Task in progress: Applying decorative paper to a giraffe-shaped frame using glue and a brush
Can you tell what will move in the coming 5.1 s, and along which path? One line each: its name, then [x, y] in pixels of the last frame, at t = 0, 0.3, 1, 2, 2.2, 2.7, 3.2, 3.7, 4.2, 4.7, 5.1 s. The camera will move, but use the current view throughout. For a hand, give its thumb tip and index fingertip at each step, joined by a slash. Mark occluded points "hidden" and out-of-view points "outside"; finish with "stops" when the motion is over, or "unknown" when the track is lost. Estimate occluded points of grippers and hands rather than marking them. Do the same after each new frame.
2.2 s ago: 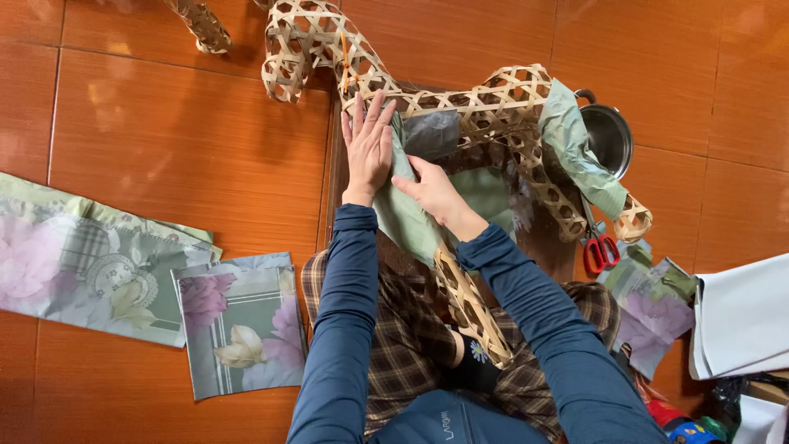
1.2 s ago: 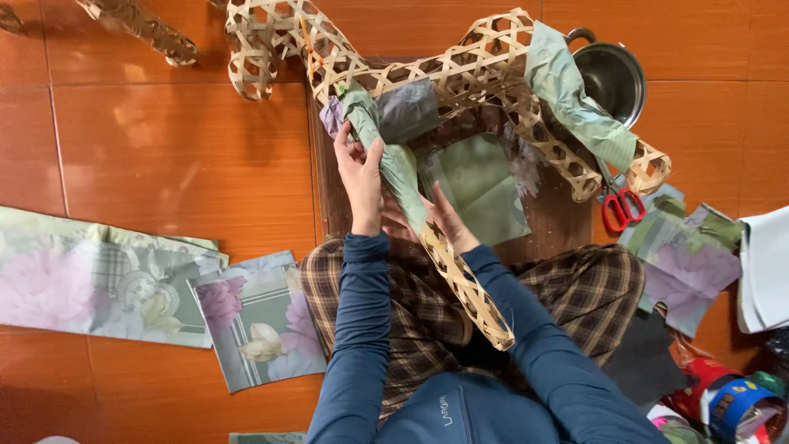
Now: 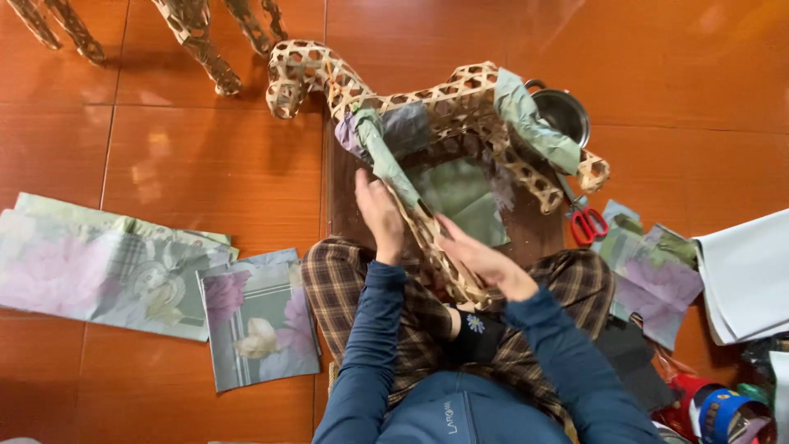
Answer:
woven bamboo giraffe frame: [417, 113] [427, 116] outside [300, 84] [288, 74] stops
crumpled pale green paper: [385, 164] [390, 157] [503, 91] [384, 149] [383, 139] stops
pale green paper square: [459, 201] [459, 201] [459, 201] [463, 221] [460, 212] [451, 203] [470, 196] [459, 196] [456, 200] stops
twin-stick glue brush: hidden hidden [570, 164] [570, 164] [570, 164] [570, 164] [552, 137] [563, 147] [504, 183] [508, 263] [510, 258]
left hand: [375, 184]/[358, 171] [378, 184]/[366, 176] [351, 249]/[366, 215] [339, 191]/[353, 198] [344, 229]/[340, 222] [442, 231]/[433, 231] [445, 219]/[437, 195] [435, 216]/[422, 206] [432, 224]/[421, 219] stops
right hand: [443, 232]/[442, 210] [460, 244]/[439, 230] [573, 287]/[526, 250] [447, 255]/[460, 226] [441, 249]/[446, 222] [441, 234]/[441, 214] [560, 164]/[562, 163] [555, 184]/[546, 178] [508, 226]/[499, 201] [501, 303]/[497, 283] [514, 296]/[512, 277]

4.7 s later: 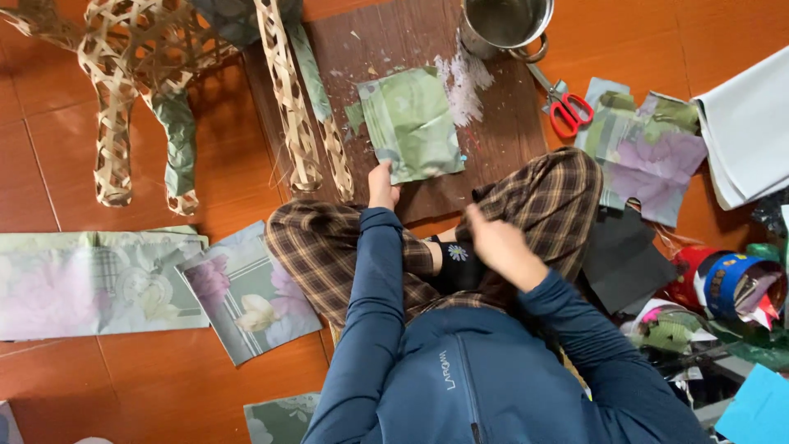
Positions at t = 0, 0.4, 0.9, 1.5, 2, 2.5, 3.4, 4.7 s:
woven bamboo giraffe frame: [179, 27] [179, 27] [179, 27] [179, 27] [179, 27] [179, 27] [282, 56] [308, 93]
pale green paper square: [411, 126] [409, 129] [404, 135] [403, 136] [401, 141] [405, 124] [439, 229] [394, 131]
twin-stick glue brush: [466, 191] [462, 186] [412, 109] [423, 200] [461, 48] [524, 55] stops
left hand: [390, 152]/[386, 156] [393, 155]/[383, 159] [390, 164]/[383, 162] [382, 166]/[377, 170] [384, 170]/[380, 172] [396, 157]/[402, 167] [414, 127]/[394, 104] [347, 131]/[349, 142]
right hand: [478, 229]/[472, 208] [488, 220]/[485, 200] [433, 144]/[429, 127] [456, 227]/[446, 214] [475, 96]/[476, 87] [421, 193]/[400, 159] [446, 194]/[408, 212] [389, 27]/[405, 28]

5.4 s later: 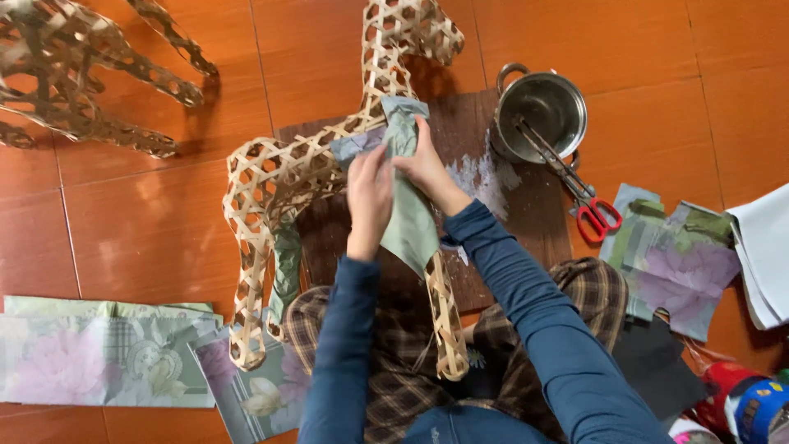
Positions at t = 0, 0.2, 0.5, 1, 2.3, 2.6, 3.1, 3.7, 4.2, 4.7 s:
woven bamboo giraffe frame: [330, 160] [325, 165] [322, 155] [313, 146] [323, 143] [324, 145] [325, 144] [379, 73] stops
crumpled pale green paper: hidden hidden hidden hidden hidden hidden [440, 201] [458, 95] stops
pale green paper square: [407, 203] [405, 213] [405, 203] [402, 179] [400, 154] [401, 144] [405, 158] hidden hidden hidden
paper square with cream and pink flowers: [256, 388] [256, 388] [256, 388] [256, 388] [256, 388] [256, 388] [256, 388] [256, 388] [267, 375] [268, 368]
left hand: [389, 164]/[384, 150] [420, 139]/[399, 128] [415, 150]/[386, 115] [403, 132]/[378, 95] [401, 184]/[384, 165] [411, 185]/[381, 165] [236, 308]/[241, 293] [318, 237]/[306, 228] [247, 358]/[239, 357] [246, 358]/[228, 365]
right hand: [392, 161]/[416, 114] [401, 155]/[420, 117] [422, 201]/[427, 177] [450, 197]/[416, 183] [412, 244]/[417, 217] [419, 266]/[418, 247] [426, 304]/[415, 279] [470, 286]/[469, 275] [470, 273]/[469, 266] [470, 262]/[471, 261]

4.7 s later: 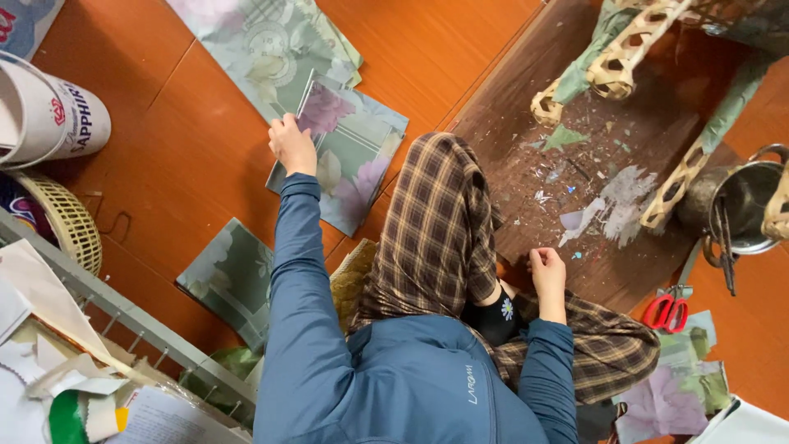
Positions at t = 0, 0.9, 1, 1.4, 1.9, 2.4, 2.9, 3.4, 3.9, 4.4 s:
twin-stick glue brush: [724, 247] [724, 247] [724, 247] [734, 235] [735, 241] [622, 220] [525, 215] [573, 180] [579, 247] [613, 167]
paper square with cream and pink flowers: [339, 154] [585, 239] [581, 256] [576, 194] [588, 185] [573, 177] [568, 176] [561, 182] [558, 183] [555, 173]
paper squares with large purple flower: hidden [642, 249] [632, 262] hidden hidden hidden hidden hidden hidden hidden
left hand: [310, 131]/[296, 121] [564, 219]/[584, 202] [552, 207]/[567, 193] [529, 174]/[531, 172] [540, 172]/[536, 163] [527, 170]/[520, 174] [525, 168]/[520, 179] [515, 176]/[516, 174] [512, 178]/[511, 175] [515, 170]/[513, 171]
right hand: [532, 249]/[532, 249] [630, 232]/[635, 226] [651, 230]/[662, 220] [710, 249]/[740, 238] [720, 258]/[722, 256] [607, 272]/[617, 249] [508, 269]/[523, 244] [547, 233]/[561, 209] [567, 292]/[567, 278] [578, 210]/[591, 195]

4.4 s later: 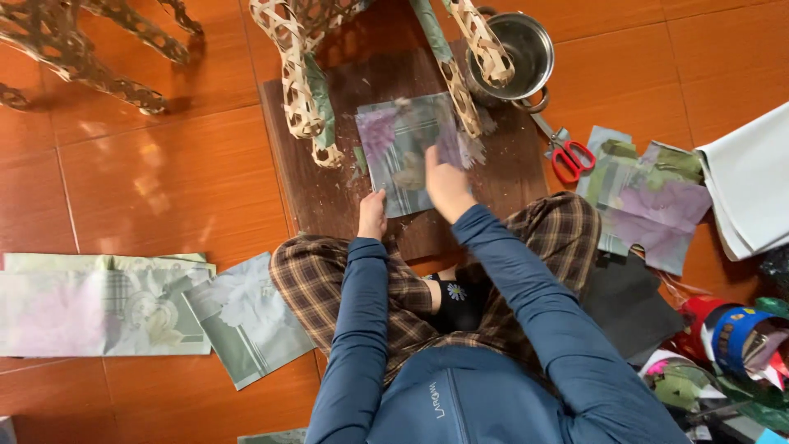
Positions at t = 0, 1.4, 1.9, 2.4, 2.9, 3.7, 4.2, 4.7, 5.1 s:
woven bamboo giraffe frame: [323, 19] outside [322, 60] [319, 65] [324, 75] [325, 61] [329, 51] stops
crumpled pale green paper: [432, 31] [399, 29] [400, 70] [389, 61] [389, 63] [405, 62] [422, 49] [432, 43] [430, 36]
pale green paper square: hidden outside [405, 13] [396, 18] [401, 27] [410, 15] [423, 4] [434, 4] [449, 7]
twin-stick glue brush: [417, 126] [499, 100] [499, 100] [499, 100] [499, 100] [499, 100] [480, 116] [464, 131] [453, 141]
paper square with cream and pink flowers: [407, 154] [436, 243] [412, 239] [357, 200] [356, 202] [327, 153] [334, 152] [344, 161] [351, 161]
left hand: [380, 184]/[382, 184] [285, 94]/[301, 99] [376, 204]/[380, 197] [303, 173]/[281, 148] [326, 162]/[303, 126] [347, 154]/[307, 159] [369, 157]/[322, 152] [367, 157]/[354, 152] [372, 159]/[359, 154]
right hand: [436, 168]/[433, 149] [441, 251]/[438, 258] [385, 213]/[383, 222] [311, 136]/[316, 123] [321, 172]/[314, 149] [337, 181]/[345, 143] [382, 243]/[373, 183] [528, 89]/[536, 71] [489, 197]/[478, 181]

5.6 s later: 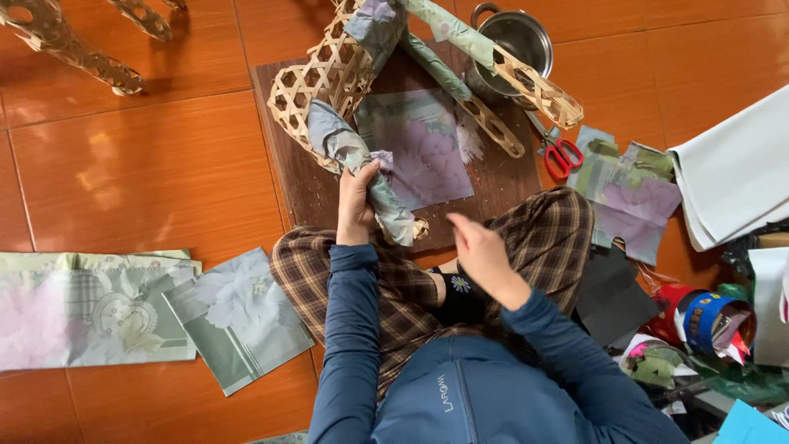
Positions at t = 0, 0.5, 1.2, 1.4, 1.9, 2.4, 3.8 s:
woven bamboo giraffe frame: [345, 64] [342, 57] [343, 52] [344, 48] [340, 61] outside outside
crumpled pale green paper: [435, 68] [431, 67] [438, 58] [438, 60] [433, 65] outside outside
pale green paper square: [450, 27] [442, 22] [460, 19] [453, 15] [437, 21] outside outside
twin-stick glue brush: [432, 191] [465, 89] [474, 113] [505, 107] [509, 101] [513, 96] [513, 96]
paper square with cream and pink flowers: [361, 166] [359, 166] [362, 159] [361, 157] [355, 171] [230, 52] [230, 52]
left hand: [378, 160]/[366, 157] [371, 154]/[365, 152] [359, 149]/[362, 140] [353, 153]/[359, 142] [383, 214]/[386, 198] [301, 134]/[293, 123] [251, 329]/[242, 328]
right hand: [458, 225]/[448, 211] [480, 120]/[479, 105] [496, 152]/[492, 141] [515, 151]/[513, 139] [520, 103]/[551, 77] [508, 161]/[516, 144] [479, 161]/[480, 158]

